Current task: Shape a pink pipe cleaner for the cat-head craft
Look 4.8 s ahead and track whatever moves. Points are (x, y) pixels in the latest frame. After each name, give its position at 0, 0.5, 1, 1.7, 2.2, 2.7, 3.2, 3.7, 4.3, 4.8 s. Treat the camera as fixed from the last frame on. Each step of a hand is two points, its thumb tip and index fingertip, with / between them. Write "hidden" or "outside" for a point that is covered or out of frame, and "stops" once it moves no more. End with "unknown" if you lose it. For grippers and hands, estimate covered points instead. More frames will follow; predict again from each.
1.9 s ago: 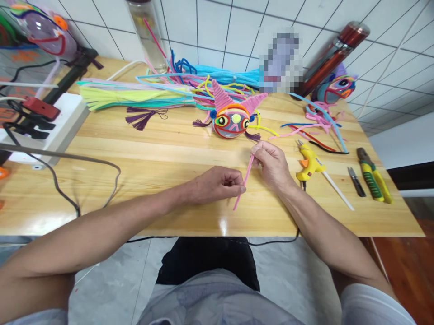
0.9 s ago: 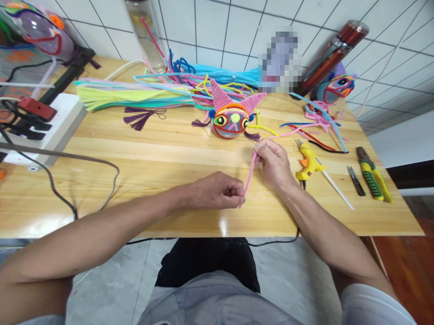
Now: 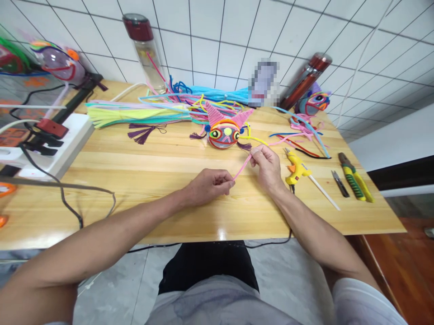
pink pipe cleaner: (241, 169) (238, 163) (230, 163) (226, 163) (229, 169) (227, 165) (225, 163) (218, 166) (233, 178) (232, 178)
left hand: (234, 185)/(230, 190) (225, 173)/(225, 176) (213, 168)/(210, 169) (212, 165)/(211, 170) (219, 171)/(217, 173) (214, 164)/(214, 166) (209, 164)/(211, 164) (203, 165)/(205, 165) (212, 174)/(213, 179) (207, 174)/(214, 177)
right hand: (250, 149)/(252, 159) (259, 145)/(259, 153) (248, 158)/(246, 161) (241, 167)/(238, 164) (239, 165)/(239, 168) (242, 164)/(239, 165) (236, 164)/(238, 166) (233, 165)/(228, 168) (252, 177)/(248, 183) (256, 175)/(252, 184)

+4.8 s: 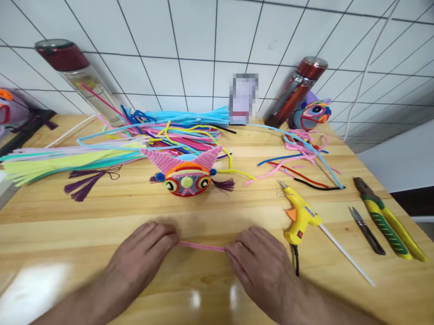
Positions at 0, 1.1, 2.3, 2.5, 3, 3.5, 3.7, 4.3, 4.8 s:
pink pipe cleaner: (201, 246) (196, 255) (193, 260) (191, 257) (188, 252) (184, 257) (182, 259) (194, 238) (177, 252)
right hand: (235, 243)/(231, 258) (239, 241)/(234, 258) (227, 248)/(230, 259) (227, 246)/(228, 260) (226, 247)/(225, 258) (224, 256)/(223, 265) (223, 254)/(224, 262) (216, 246)/(215, 241) (180, 272)/(201, 252)

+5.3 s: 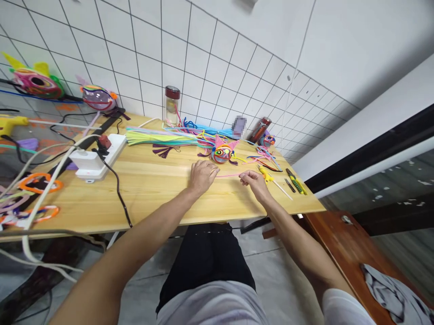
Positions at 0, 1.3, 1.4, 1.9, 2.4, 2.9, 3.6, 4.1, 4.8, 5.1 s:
pink pipe cleaner: (228, 177) (227, 180) (226, 179) (226, 180) (226, 179) (225, 175) (195, 170) (189, 169) (203, 167) (200, 168)
left hand: (220, 171)/(219, 172) (221, 179)/(219, 180) (221, 178)/(219, 179) (222, 179)/(220, 182) (222, 177)/(220, 182) (222, 178)/(219, 178) (193, 162)/(190, 164) (184, 154)/(182, 158) (202, 165)/(198, 166) (199, 166)/(196, 169)
right hand: (241, 176)/(241, 179) (235, 176)/(232, 182) (235, 176)/(232, 182) (232, 180)/(228, 183) (233, 180)/(231, 183) (235, 176)/(232, 179) (229, 176)/(225, 173) (232, 175)/(228, 175) stops

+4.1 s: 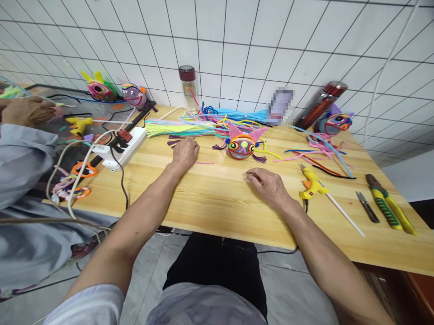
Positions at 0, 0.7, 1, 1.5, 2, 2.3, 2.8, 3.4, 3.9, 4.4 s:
pink pipe cleaner: (203, 162) (215, 162) (211, 163) (201, 153) (224, 165) (240, 180) (241, 180) (242, 177) (244, 178) (244, 174)
left hand: (196, 146)/(196, 149) (213, 160)/(211, 160) (209, 160)/(207, 163) (197, 148)/(198, 152) (218, 164)/(218, 167) (237, 180)/(235, 181) (237, 180)/(235, 182) (234, 177)/(236, 179) (238, 179)/(238, 182) (234, 174)/(233, 178)
right hand: (249, 176)/(245, 175) (252, 175)/(248, 177) (252, 175)/(248, 177) (251, 176)/(247, 178) (248, 176)/(246, 171) (245, 179)/(241, 182) (244, 181)/(242, 184) (248, 178)/(245, 180) (251, 176)/(249, 179) (253, 173)/(251, 177)

